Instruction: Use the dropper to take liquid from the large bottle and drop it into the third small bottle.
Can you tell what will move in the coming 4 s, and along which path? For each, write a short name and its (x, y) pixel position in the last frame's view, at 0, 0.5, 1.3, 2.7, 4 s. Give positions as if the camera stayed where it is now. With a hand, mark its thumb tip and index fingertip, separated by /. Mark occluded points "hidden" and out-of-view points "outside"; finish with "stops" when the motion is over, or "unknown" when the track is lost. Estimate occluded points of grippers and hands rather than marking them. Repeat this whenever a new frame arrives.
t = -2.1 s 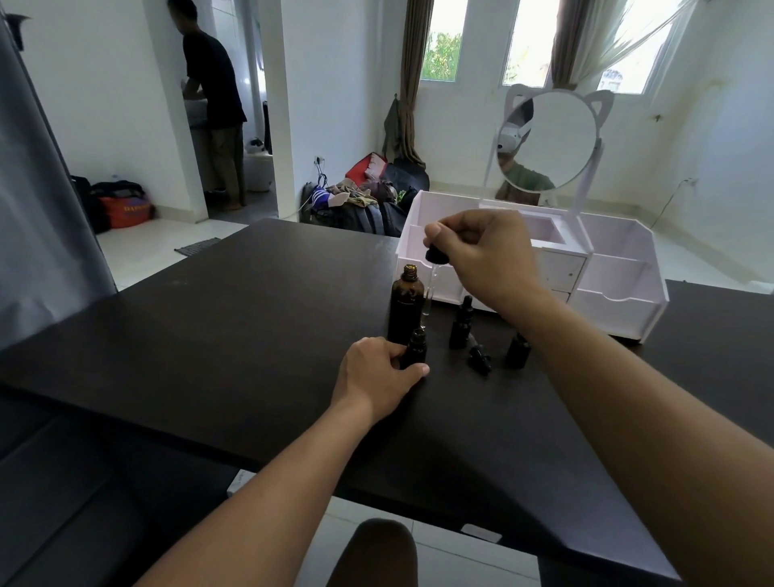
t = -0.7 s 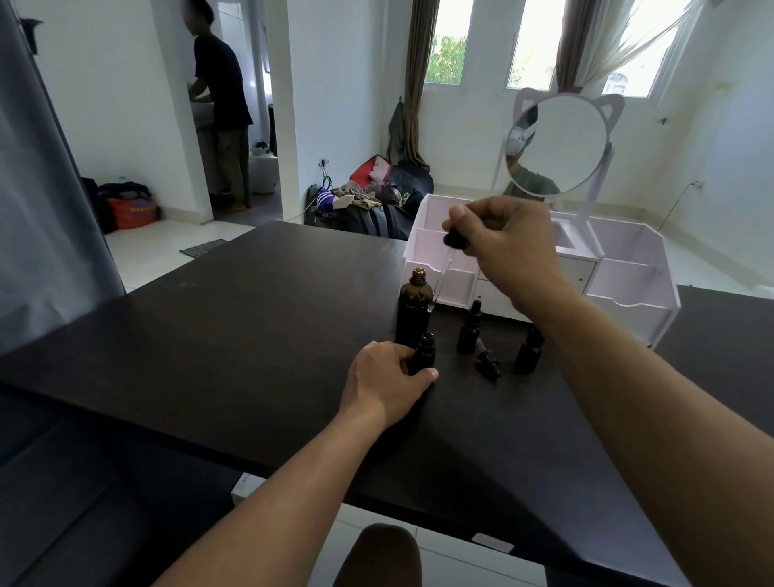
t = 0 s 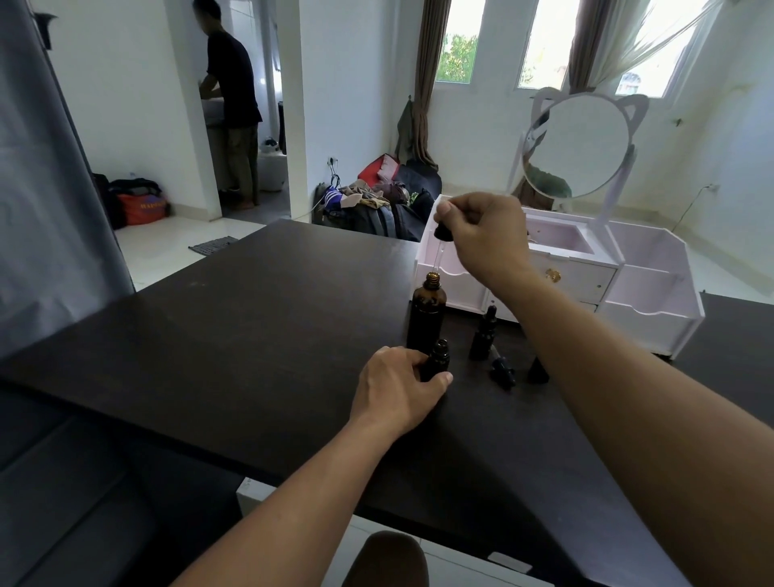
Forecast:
large glass dropper with black cap: (444, 234) (438, 256) (437, 252) (460, 276) (471, 242)
right hand: (439, 202)/(434, 213) (440, 232)/(425, 244) (433, 225)/(426, 234) (456, 243)/(451, 248) (469, 206)/(464, 219)

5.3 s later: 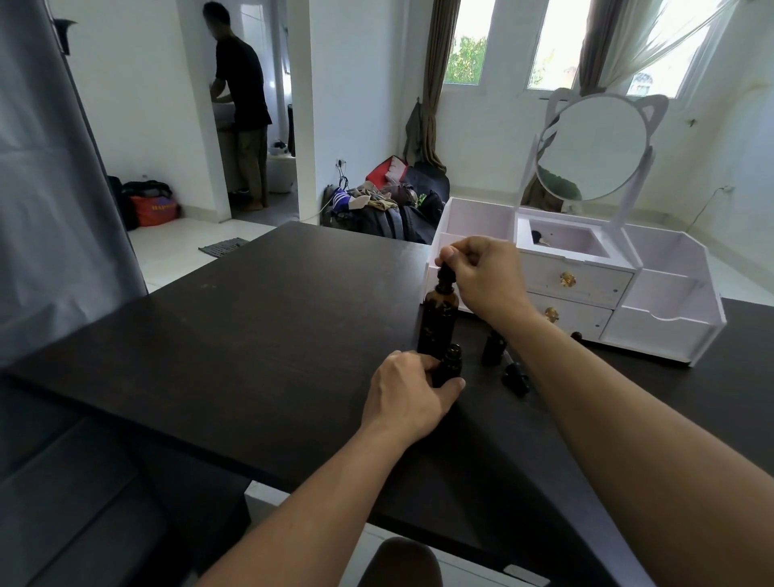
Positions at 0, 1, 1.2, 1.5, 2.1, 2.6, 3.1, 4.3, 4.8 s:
large glass dropper with black cap: (446, 274) (491, 222) (486, 259) (478, 280) (478, 280) (479, 282) (474, 288) (450, 253) (453, 258)
left hand: (463, 375)/(443, 361) (464, 375)/(447, 377) (461, 373)/(443, 373) (461, 372)/(440, 369) (461, 373)/(442, 366) stops
right hand: (442, 246)/(438, 257) (486, 179)/(482, 196) (476, 223)/(478, 235) (469, 243)/(469, 253) (469, 245)/(471, 259) (471, 245)/(474, 260) (465, 253)/(464, 265) (446, 221)/(441, 233) (450, 228)/(447, 237)

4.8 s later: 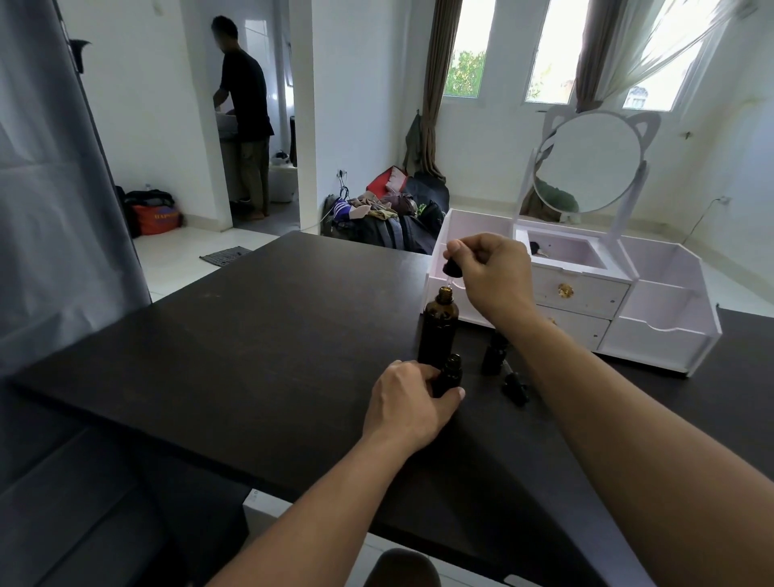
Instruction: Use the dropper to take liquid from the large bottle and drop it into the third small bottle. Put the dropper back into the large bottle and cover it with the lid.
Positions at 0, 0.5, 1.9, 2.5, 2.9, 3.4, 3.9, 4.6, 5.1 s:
large glass dropper with black cap: (452, 269) (489, 224) (480, 290) (479, 292) (479, 286) (470, 224) (474, 225) (442, 293) (443, 286)
right hand: (449, 240)/(446, 249) (491, 187)/(487, 196) (475, 255)/(472, 264) (473, 258)/(473, 269) (473, 251)/(469, 260) (467, 185)/(466, 198) (472, 183)/(470, 199) (431, 261)/(433, 269) (485, 326)/(494, 321)

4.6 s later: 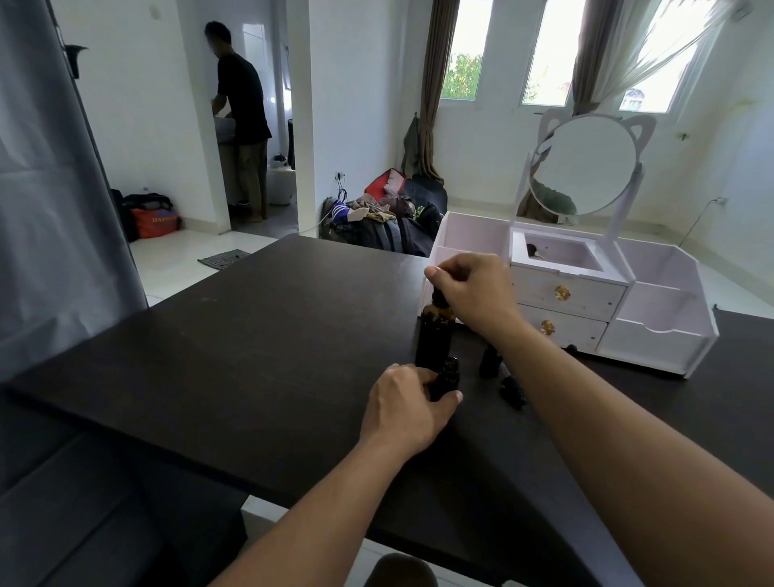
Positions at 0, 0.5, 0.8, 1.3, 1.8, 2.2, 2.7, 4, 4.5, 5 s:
small black dropper cap: (512, 393) (512, 393) (510, 383) (532, 380) (482, 345) (452, 351) (452, 356) (450, 358) (450, 361) (455, 362)
left hand: (459, 386)/(440, 377) (460, 389)/(441, 384) (461, 392)/(439, 395) (458, 388)/(434, 395) (459, 388)/(436, 375) (459, 387)/(444, 382) (458, 391)/(443, 384) (458, 391)/(440, 378) (463, 398)/(438, 375) (466, 399)/(439, 371)
right hand: (428, 265)/(431, 273) (482, 330)/(491, 325) (496, 378)/(521, 366) (529, 382)/(532, 372) (484, 347)/(462, 331) (461, 356)/(429, 340) (437, 359)/(449, 348) (461, 363)/(427, 330) (456, 371)/(441, 336) (458, 372)/(452, 343)

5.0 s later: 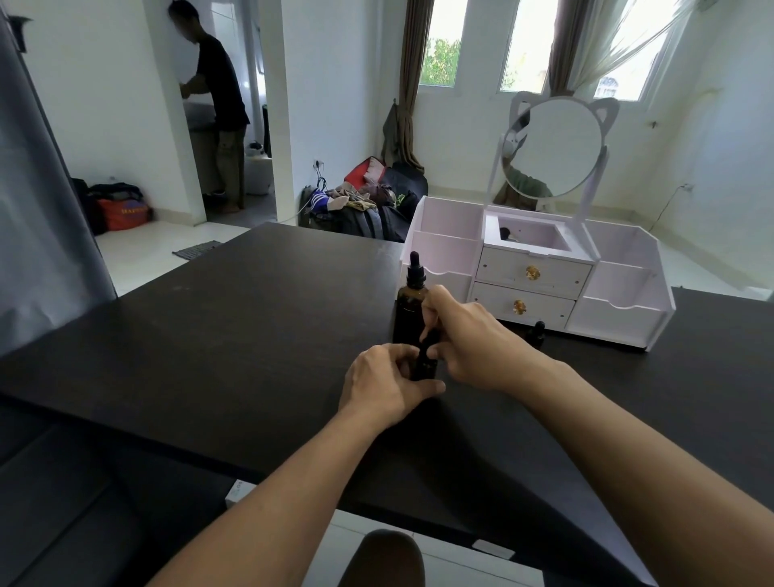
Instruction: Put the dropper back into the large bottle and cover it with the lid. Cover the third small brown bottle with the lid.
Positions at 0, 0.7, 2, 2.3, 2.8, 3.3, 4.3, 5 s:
small brown glass bottle: (423, 367) (425, 366) (584, 389) (605, 374) stops
small black dropper cap: (429, 340) (431, 341) (595, 366) (614, 352) stops
left hand: (441, 376)/(416, 352) (442, 380)/(412, 358) (599, 401)/(573, 387) (620, 388)/(581, 380) (612, 406)/(572, 379) (443, 374)/(421, 359) (426, 335)/(409, 319) (424, 336)/(408, 320)
right hand: (433, 350)/(426, 322) (434, 351)/(429, 326) (643, 437)/(649, 394) (658, 431)/(670, 393) (662, 443)/(650, 427) (487, 407)/(470, 382) (419, 277)/(412, 264) (413, 278)/(415, 271)

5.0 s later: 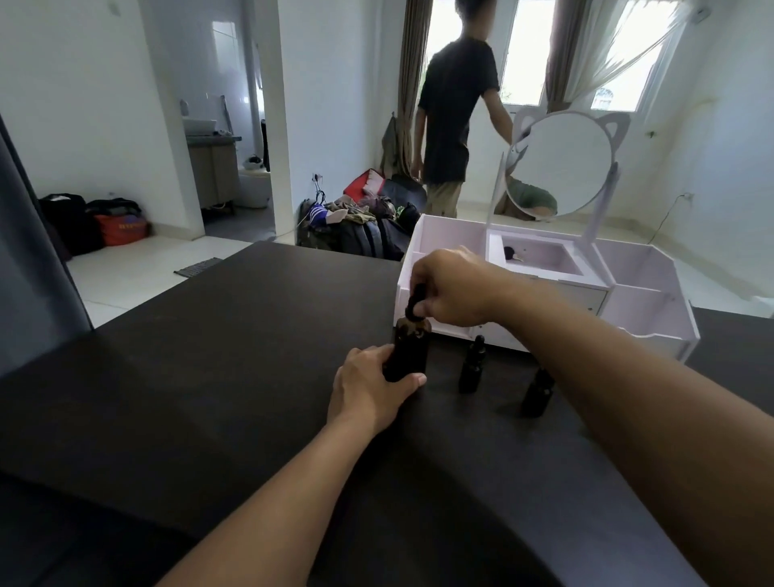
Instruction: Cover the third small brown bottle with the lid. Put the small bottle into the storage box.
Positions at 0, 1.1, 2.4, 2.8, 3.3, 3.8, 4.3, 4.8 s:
large glass dropper with black cap: (416, 304) (416, 306) (420, 306) (417, 304) (435, 293) (456, 282) stops
large amber glass bottle: (409, 347) (410, 350) (412, 347) (412, 349) (431, 333) (450, 318) stops
left hand: (424, 370)/(407, 350) (425, 370)/(410, 353) (425, 376)/(406, 351) (423, 372)/(399, 348) (441, 359)/(413, 345) (459, 347)/(435, 337) (458, 346)/(435, 337) (450, 371)/(423, 344)
right hand: (412, 308)/(413, 300) (416, 307)/(402, 304) (428, 345)/(430, 307) (477, 472)/(460, 405) (476, 472)/(458, 405) (471, 469)/(459, 405) (468, 469)/(458, 403) (527, 411)/(544, 406)

